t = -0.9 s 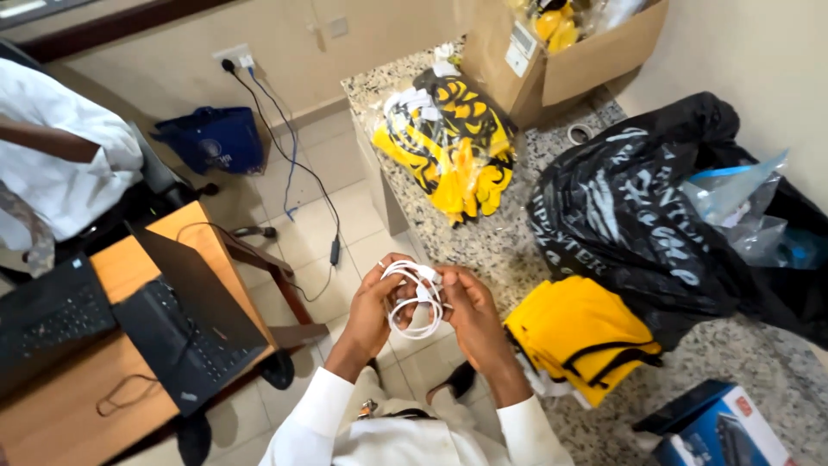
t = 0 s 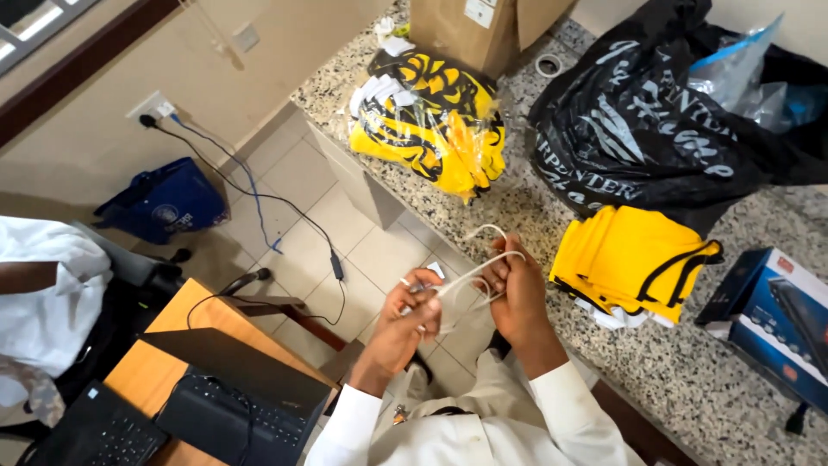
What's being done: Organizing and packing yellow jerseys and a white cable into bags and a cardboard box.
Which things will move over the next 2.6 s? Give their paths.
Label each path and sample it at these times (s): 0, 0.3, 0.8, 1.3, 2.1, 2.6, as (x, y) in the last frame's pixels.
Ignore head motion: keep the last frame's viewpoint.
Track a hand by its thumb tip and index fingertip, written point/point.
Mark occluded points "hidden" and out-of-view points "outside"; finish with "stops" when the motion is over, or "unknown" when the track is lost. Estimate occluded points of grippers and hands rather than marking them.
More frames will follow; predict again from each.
white coiled cable: (468, 277) (452, 268) (521, 237) (511, 248) (494, 251) (523, 261)
left hand: (436, 304)/(437, 286) (389, 269)/(387, 245) (503, 273)/(447, 226) (503, 258)/(491, 222) (456, 233)/(446, 210) (510, 254)/(486, 222)
right hand: (510, 240)/(496, 248) (512, 240)/(502, 246) (568, 195)/(533, 218) (515, 255)/(502, 226) (538, 224)/(529, 220) (533, 228)/(532, 240)

